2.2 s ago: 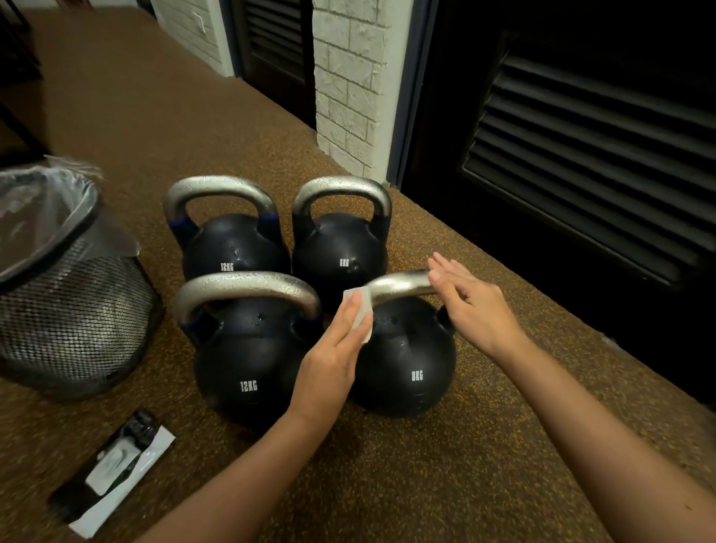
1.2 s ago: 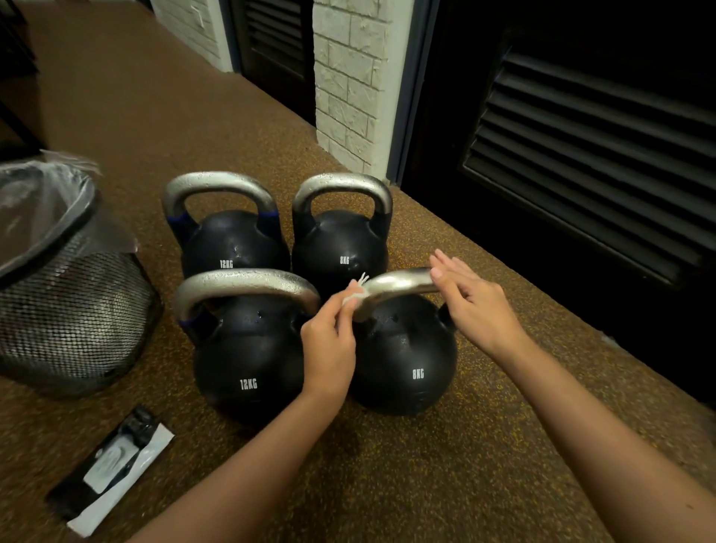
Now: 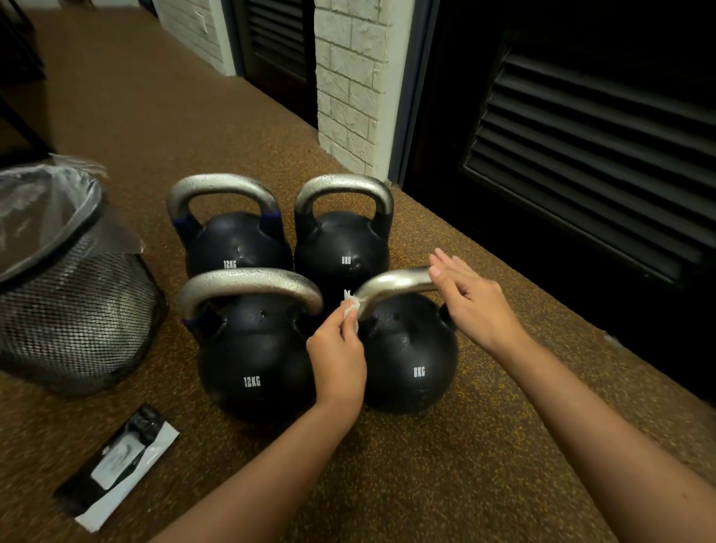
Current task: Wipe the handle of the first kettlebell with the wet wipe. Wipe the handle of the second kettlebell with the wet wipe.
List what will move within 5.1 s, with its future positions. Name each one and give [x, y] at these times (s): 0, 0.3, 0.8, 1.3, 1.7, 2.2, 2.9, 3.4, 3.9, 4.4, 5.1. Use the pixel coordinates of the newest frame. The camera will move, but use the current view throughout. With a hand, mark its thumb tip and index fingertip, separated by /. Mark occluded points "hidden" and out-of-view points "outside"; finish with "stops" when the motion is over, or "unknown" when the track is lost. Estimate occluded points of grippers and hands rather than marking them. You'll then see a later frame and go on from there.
white wet wipe: [350, 302] [347, 329] [374, 301] [382, 296] [349, 263] [377, 284] [422, 274] [403, 284] [341, 259] [324, 295] [316, 296]
left hand: [350, 307]/[350, 293] [333, 322]/[336, 317] [360, 312]/[353, 301] [366, 302]/[364, 295] [333, 260]/[349, 246] [355, 315]/[375, 272] [381, 309]/[415, 271] [379, 305]/[406, 280] [295, 252]/[293, 248] [237, 277]/[242, 258] [235, 280]/[238, 257]
right hand: [431, 270]/[428, 253] [431, 269]/[428, 252] [431, 268]/[429, 251] [430, 269]/[429, 250] [433, 268]/[430, 249] [434, 266]/[429, 250] [450, 257]/[433, 250] [434, 250]/[421, 237] [341, 260]/[347, 264] [329, 305]/[317, 277] [322, 312]/[314, 273]

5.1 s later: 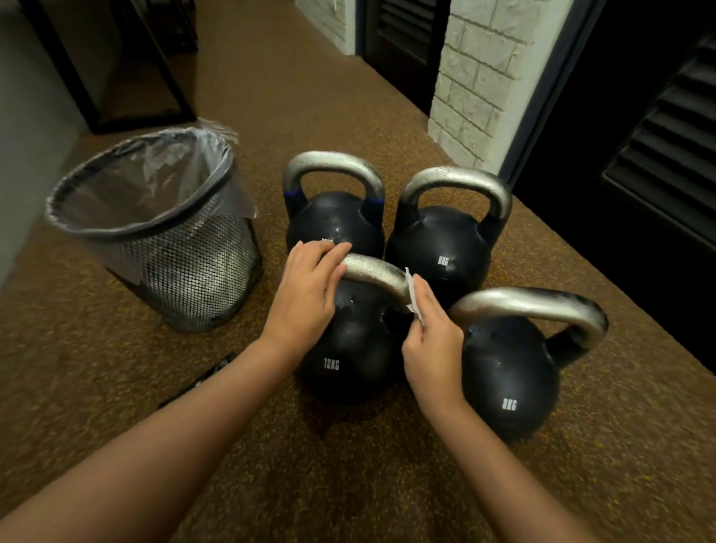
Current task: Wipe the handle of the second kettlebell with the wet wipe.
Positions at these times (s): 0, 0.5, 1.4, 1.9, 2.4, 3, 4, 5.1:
white wet wipe: [413, 296] [413, 301] [417, 299] [401, 305] [402, 291] [418, 292] [400, 277] [400, 299]
right hand: [416, 314]/[415, 271] [414, 320]/[424, 277] [423, 321]/[418, 279] [392, 331]/[413, 287] [402, 318]/[417, 273] [425, 301]/[413, 270] [415, 288]/[393, 269] [400, 340]/[398, 289]

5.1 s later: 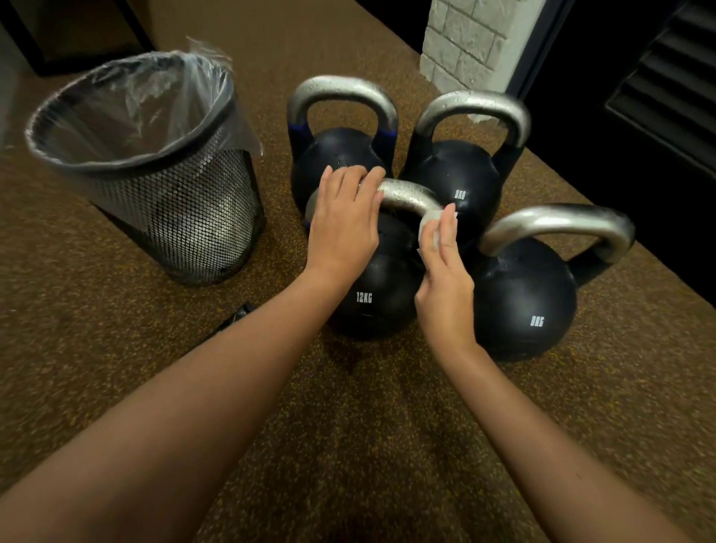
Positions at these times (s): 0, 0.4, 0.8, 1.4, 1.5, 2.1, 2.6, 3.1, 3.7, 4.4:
white wet wipe: [434, 226] [430, 261] [422, 221] [429, 225] [427, 226] [438, 198] [421, 195] [429, 202] [402, 189] [408, 192]
left hand: [373, 192]/[374, 170] [372, 192]/[375, 169] [372, 192]/[374, 168] [370, 192]/[373, 167] [359, 192]/[359, 167] [342, 206]/[342, 173] [354, 213]/[340, 174] [354, 217]/[339, 175] [347, 217]/[339, 177] [347, 217]/[337, 179]
right hand: [434, 268]/[432, 215] [427, 273]/[432, 247] [426, 232]/[434, 225] [437, 229]/[412, 229] [442, 225]/[407, 235] [455, 223]/[446, 190] [441, 221]/[431, 180] [452, 234]/[436, 186] [428, 219]/[405, 176] [433, 226]/[413, 170]

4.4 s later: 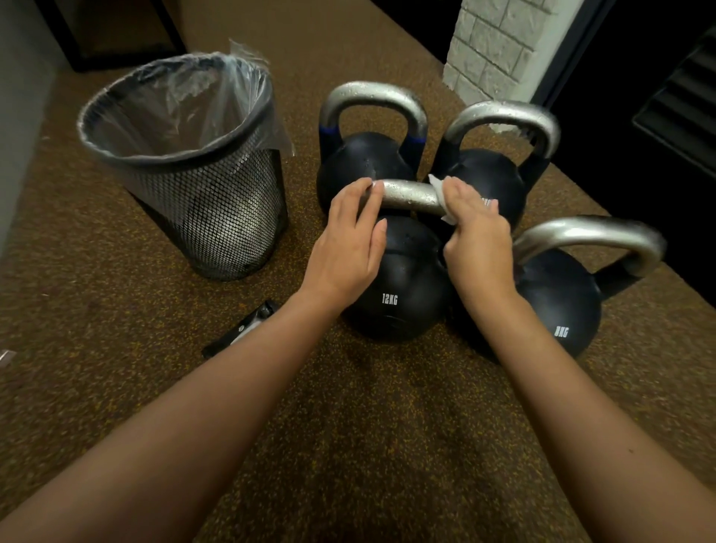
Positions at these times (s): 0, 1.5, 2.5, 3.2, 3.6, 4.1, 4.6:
white wet wipe: [441, 197] [462, 196] [449, 192] [476, 215] [455, 207] [457, 222] [442, 221]
right hand: [464, 232]/[447, 176] [472, 208]/[442, 193] [465, 206]/[447, 188] [488, 240]/[480, 202] [462, 253]/[463, 199] [444, 235]/[447, 225] [427, 232]/[431, 223]

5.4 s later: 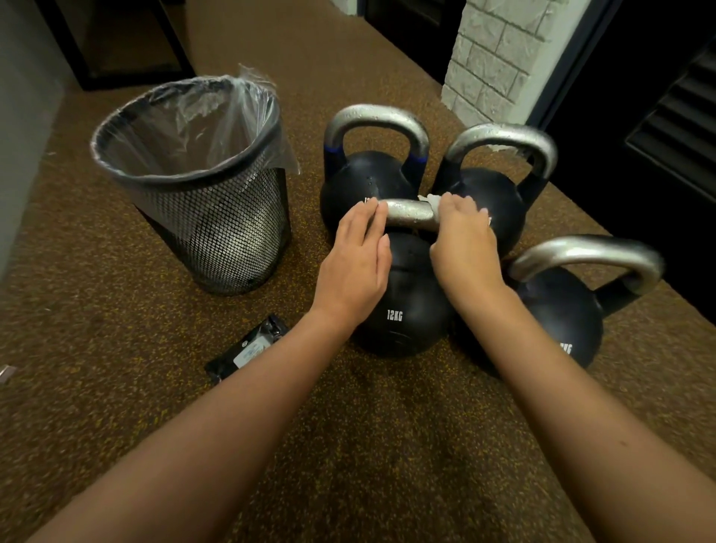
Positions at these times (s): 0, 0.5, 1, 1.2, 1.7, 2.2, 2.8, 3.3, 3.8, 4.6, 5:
white wet wipe: [432, 205] [410, 210] [411, 212] [416, 213] [426, 214] [415, 212] [408, 209] [390, 214] [384, 211] [403, 208] [396, 202]
left hand: [384, 234]/[376, 201] [388, 233]/[378, 200] [394, 245]/[396, 199] [407, 252]/[399, 203] [408, 229]/[415, 201] [405, 229]/[409, 202] [402, 227]/[407, 206] [384, 235]/[388, 213] [380, 235]/[382, 211] [401, 231]/[398, 210] [394, 192]/[385, 211]
right hand: [448, 228]/[448, 188] [431, 244]/[422, 183] [431, 224]/[418, 183] [440, 210]/[448, 165] [446, 211]/[449, 178] [431, 232]/[433, 193] [438, 207]/[434, 183] [437, 213]/[430, 193] [434, 217]/[428, 194] stops

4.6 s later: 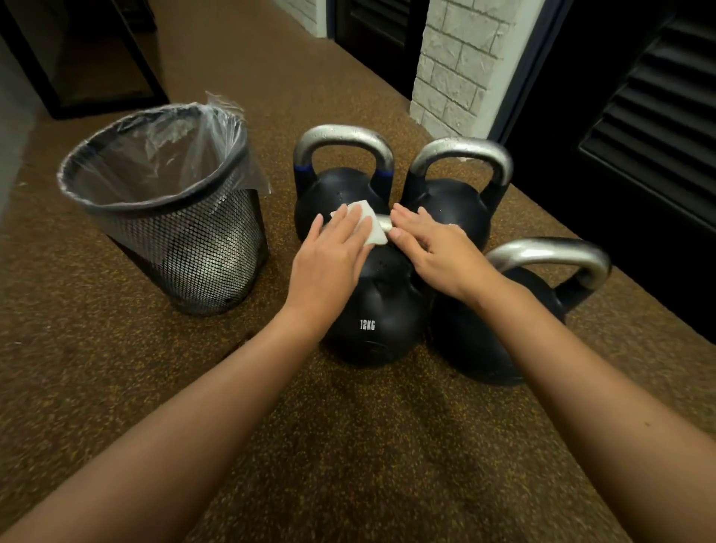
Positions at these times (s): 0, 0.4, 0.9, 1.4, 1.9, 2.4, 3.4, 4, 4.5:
white wet wipe: [365, 222] [358, 216] [341, 209] [331, 211] [342, 218] [336, 223] [333, 226] [326, 233] [344, 248]
left hand: [364, 243]/[361, 224] [354, 207]/[348, 226] [335, 209]/[328, 227] [327, 209]/[323, 231] [338, 229]/[340, 206] [332, 238]/[327, 217] [336, 241]/[330, 222] [330, 246]/[320, 228] [342, 278]/[345, 247]

